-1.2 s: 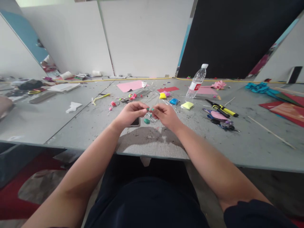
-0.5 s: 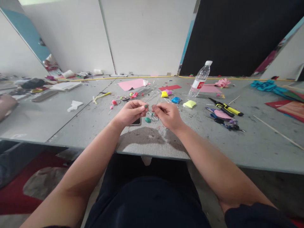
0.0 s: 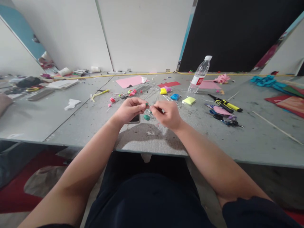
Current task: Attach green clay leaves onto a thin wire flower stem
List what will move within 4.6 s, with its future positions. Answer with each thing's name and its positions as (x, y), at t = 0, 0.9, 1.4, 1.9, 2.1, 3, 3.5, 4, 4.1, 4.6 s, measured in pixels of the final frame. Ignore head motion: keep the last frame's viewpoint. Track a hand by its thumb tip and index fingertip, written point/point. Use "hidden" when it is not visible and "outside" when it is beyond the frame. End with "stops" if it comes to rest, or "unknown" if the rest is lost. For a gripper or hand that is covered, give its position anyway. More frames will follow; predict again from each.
left hand: (147, 106)/(146, 106) (148, 108)/(147, 108) (149, 109)/(147, 108) (149, 110)/(147, 108) (148, 109)/(148, 107) (146, 111)/(147, 109) (146, 113)/(147, 109) (147, 113)/(147, 109) (147, 114)/(148, 110) (148, 126)/(151, 126)
right hand: (151, 107)/(157, 116) (150, 108)/(157, 117) (150, 108)/(157, 117) (150, 109)/(157, 117) (149, 108)/(156, 117) (147, 112)/(155, 117) (146, 113)/(153, 117) (148, 110)/(154, 115) (150, 106)/(156, 114) (152, 102)/(160, 112)

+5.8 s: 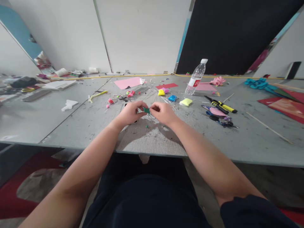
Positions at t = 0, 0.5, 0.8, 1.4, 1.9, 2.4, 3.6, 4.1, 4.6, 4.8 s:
green clay lump: (147, 111) (144, 110) (145, 108) (145, 118) stops
small green clay bud on thin wire: hidden hidden hidden hidden hidden hidden (149, 117) (149, 121) (149, 124) (149, 125)
left hand: (146, 114)/(147, 110) (147, 114)/(147, 111) (147, 112)/(148, 109) (146, 113)/(146, 114) (147, 114)/(142, 117) (147, 111)/(140, 115) (147, 119)/(143, 121) (142, 118)/(145, 117) (142, 125)/(148, 124) (143, 126)/(149, 126)
right hand: (151, 110)/(151, 112) (161, 102)/(163, 105) (156, 105)/(157, 108) (148, 110)/(150, 112) (146, 113)/(145, 114) (147, 111)/(143, 112) (146, 120)/(150, 117) (155, 102)/(154, 106) (158, 118)/(156, 119) (158, 121)/(154, 121)

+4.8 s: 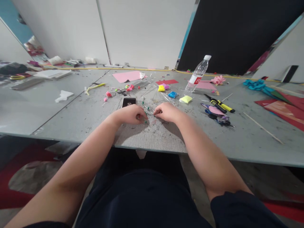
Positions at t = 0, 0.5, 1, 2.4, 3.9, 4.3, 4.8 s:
small green clay bud on thin wire: (147, 121) (147, 121) (147, 117) (147, 104) stops
left hand: (141, 122)/(147, 122) (143, 122)/(148, 123) (144, 118)/(147, 118) (146, 105)/(143, 101) (147, 107)/(144, 103) (147, 110)/(144, 106) (148, 110)/(144, 106)
right hand: (157, 117)/(152, 117) (156, 118)/(154, 119) (155, 118)/(154, 120) (148, 104)/(149, 105) (146, 105)/(148, 105) stops

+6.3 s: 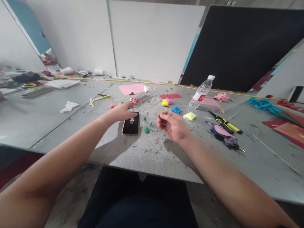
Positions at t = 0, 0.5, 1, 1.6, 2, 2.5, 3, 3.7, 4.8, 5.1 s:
small green clay bud on thin wire: hidden hidden hidden (165, 140) (166, 138) (167, 135) (168, 133) (170, 131) (152, 135) (155, 138)
left hand: (138, 115)/(134, 109) (142, 123)/(137, 111) (133, 125)/(131, 112) (126, 131)/(127, 113) (124, 109)/(121, 106) (125, 112)/(126, 111) (122, 106)/(124, 111) (135, 116)/(138, 115) (154, 134)/(154, 135) (156, 139)/(156, 139)
right hand: (159, 115)/(161, 117) (162, 138)/(163, 140) (163, 139)/(162, 143) (166, 140)/(165, 143) (167, 138)/(166, 140) (168, 135)/(166, 138) unknown

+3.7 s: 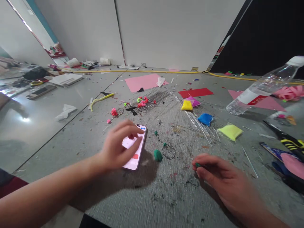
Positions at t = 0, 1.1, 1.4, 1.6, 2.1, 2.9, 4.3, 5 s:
small green clay bud on thin wire: (198, 165) (167, 173) (172, 180) (172, 182) (173, 182) (170, 180) (171, 178) (170, 174)
left hand: (141, 138)/(145, 136) (171, 177)/(170, 168) (174, 188)/(174, 181) (175, 191)/(175, 185) (175, 189)/(178, 186) (170, 186)/(177, 182) (172, 182)/(175, 180) (174, 201)/(180, 199)
right hand: (195, 167)/(195, 166) (173, 173)/(162, 171) (176, 168)/(166, 167) (171, 163)/(164, 158) (170, 166)/(161, 164) (168, 171)/(166, 181) (179, 161)/(179, 174) (167, 182)/(174, 195)

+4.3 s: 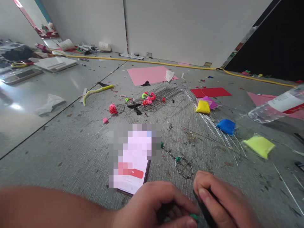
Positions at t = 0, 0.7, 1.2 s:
small green clay bud on thin wire: (194, 218) (191, 209) (190, 203)
left hand: outside/(198, 219) outside (192, 207)/(196, 201)
right hand: (200, 186)/(201, 206) (186, 221)/outside (191, 184)/(183, 183)

